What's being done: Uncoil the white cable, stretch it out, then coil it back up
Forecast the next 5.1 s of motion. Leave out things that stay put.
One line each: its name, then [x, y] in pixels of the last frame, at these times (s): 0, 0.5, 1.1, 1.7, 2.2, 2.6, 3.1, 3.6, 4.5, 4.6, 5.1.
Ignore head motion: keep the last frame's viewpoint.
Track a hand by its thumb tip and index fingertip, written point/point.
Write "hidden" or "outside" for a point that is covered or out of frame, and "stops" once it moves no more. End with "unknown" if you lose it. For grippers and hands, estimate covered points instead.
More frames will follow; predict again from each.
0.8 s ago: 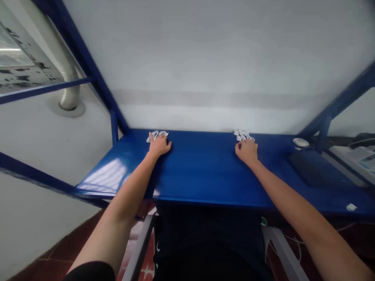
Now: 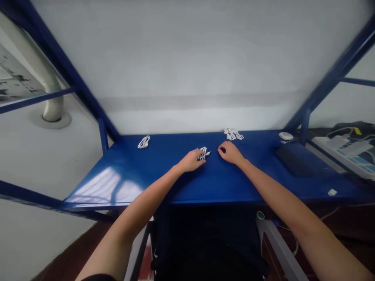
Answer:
white cable: [203, 154] [201, 156] [201, 156] [197, 154] [194, 150] [192, 149] [193, 151] [198, 156] stops
left hand: [204, 161]/[206, 154] [202, 163]/[204, 157] [196, 160]/[198, 161] [197, 156]/[196, 158] [193, 150]/[191, 156] [192, 148]/[191, 153] [192, 151]/[190, 157] [190, 150]/[189, 158] [186, 147]/[188, 154] [184, 148]/[186, 154] [191, 149]/[191, 154]
right hand: [219, 149]/[218, 150] [207, 156]/[206, 157] [206, 155]/[204, 152] [201, 151]/[202, 154] [202, 153]/[199, 151] [198, 156]/[196, 152] [197, 159]/[193, 161] [204, 155]/[205, 154] [206, 157]/[203, 154] [205, 157]/[203, 155] [203, 154]/[200, 159]

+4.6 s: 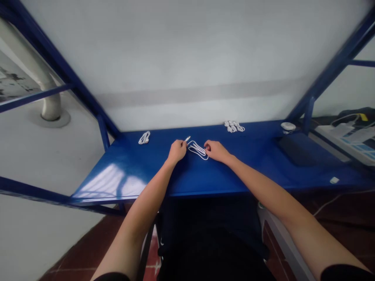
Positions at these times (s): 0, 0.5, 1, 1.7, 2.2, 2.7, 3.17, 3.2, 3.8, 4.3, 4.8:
white cable: [198, 150] [197, 150] [199, 151] [198, 149] [201, 147] [197, 149] [190, 150] [190, 150] [191, 155] [193, 158] [195, 160]
left hand: [185, 142]/[187, 148] [191, 142]/[191, 147] [197, 149]/[202, 147] [201, 158]/[196, 160] [195, 155]/[196, 155] [195, 161]/[195, 159] [175, 157]/[172, 160] [173, 157]/[170, 160] [142, 164]/[146, 162] [130, 161]/[130, 161] [125, 162]/[124, 161]
right hand: [206, 150]/[203, 148] [204, 148]/[200, 152] [201, 146]/[205, 155] [202, 148]/[202, 154] [206, 146]/[205, 150] [213, 148]/[213, 148] [222, 149]/[223, 150] [223, 149]/[223, 150] [252, 151]/[254, 155] [267, 153]/[268, 156] [275, 153]/[277, 157]

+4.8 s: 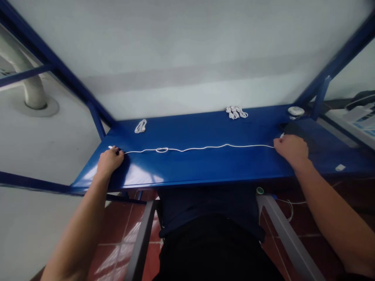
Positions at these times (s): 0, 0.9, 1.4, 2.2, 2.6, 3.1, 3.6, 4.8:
white cable: [193, 148] [192, 146] [192, 145] [191, 143] [190, 137] [196, 134] [194, 138] [196, 138]
left hand: [122, 152]/[120, 151] [127, 154]/[132, 151] [143, 152]/[143, 152] [160, 152]/[160, 148] [185, 133]/[177, 125] [197, 136]/[200, 131] [193, 132]/[196, 130] [197, 134]/[199, 134]
right hand: [278, 140]/[280, 144] [265, 140]/[264, 137] [260, 141]/[259, 139] [246, 141]/[241, 140] [215, 142]/[218, 144] [215, 142]/[213, 140] [221, 140]/[220, 142] [205, 131]/[206, 127]

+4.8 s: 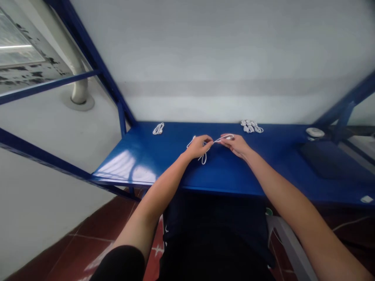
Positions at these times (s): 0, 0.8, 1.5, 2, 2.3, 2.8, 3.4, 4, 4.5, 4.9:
white cable: [210, 146] [214, 142] [211, 146] [210, 149] [216, 148] [219, 152] [221, 156] [219, 155] [220, 152] [215, 152]
left hand: [212, 142]/[214, 142] [210, 151]/[215, 143] [211, 153]/[213, 141] [212, 158]/[209, 147] [217, 154]/[216, 145] [220, 161]/[221, 149] [213, 159]/[223, 155] [215, 153]/[218, 154] [216, 155]/[219, 159] [215, 154]/[218, 157]
right hand: [219, 140]/[222, 136] [224, 140]/[226, 133] [218, 142]/[218, 142] [223, 149]/[220, 149] [216, 151]/[216, 147] [222, 162]/[218, 158] [225, 157]/[220, 152] [224, 163]/[225, 165] [217, 156]/[218, 148] [217, 155]/[216, 156]

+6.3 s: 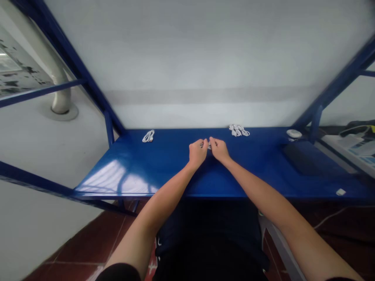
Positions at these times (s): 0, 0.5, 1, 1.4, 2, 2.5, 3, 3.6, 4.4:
white cable: [209, 145] [214, 148] [216, 149] [212, 144] [214, 140] [217, 142] [216, 143] [211, 139] [211, 139]
left hand: [206, 139]/[206, 148] [216, 150]/[210, 152] [214, 153]/[210, 153] [211, 148]/[208, 151] [214, 145]/[213, 149] [214, 146]/[212, 150] [215, 147]/[214, 151] [211, 141]/[211, 150] [212, 141]/[214, 147]
right hand: [210, 138]/[211, 148] [211, 140]/[216, 147] [230, 135]/[227, 140] [248, 142]/[247, 142] [220, 145]/[218, 144] [211, 152]/[213, 153] [216, 144]/[220, 144] [215, 147]/[214, 147] [213, 146]/[213, 145]

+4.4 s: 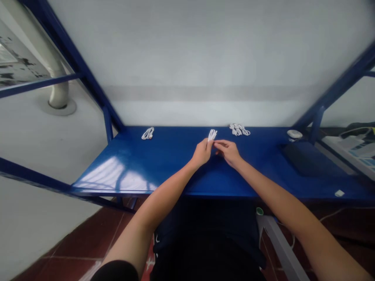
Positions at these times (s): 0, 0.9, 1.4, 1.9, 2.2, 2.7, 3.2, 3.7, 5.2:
white cable: [212, 137] [214, 141] [218, 145] [216, 145] [215, 144] [214, 147] [214, 147] [211, 144] [214, 142]
left hand: [212, 140]/[214, 145] [212, 146]/[211, 147] [213, 152]/[212, 151] [214, 146]/[214, 154] [212, 143]/[211, 154] [212, 148]/[211, 151] [214, 149]/[213, 153] [211, 145]/[210, 148] [215, 146]/[212, 149]
right hand: [214, 144]/[213, 143] [212, 143]/[213, 149] [211, 151]/[215, 154] [211, 150]/[217, 157] [213, 150]/[216, 158] [213, 152]/[215, 159] [212, 152]/[214, 157] [214, 149]/[212, 147] [214, 148]/[214, 148]

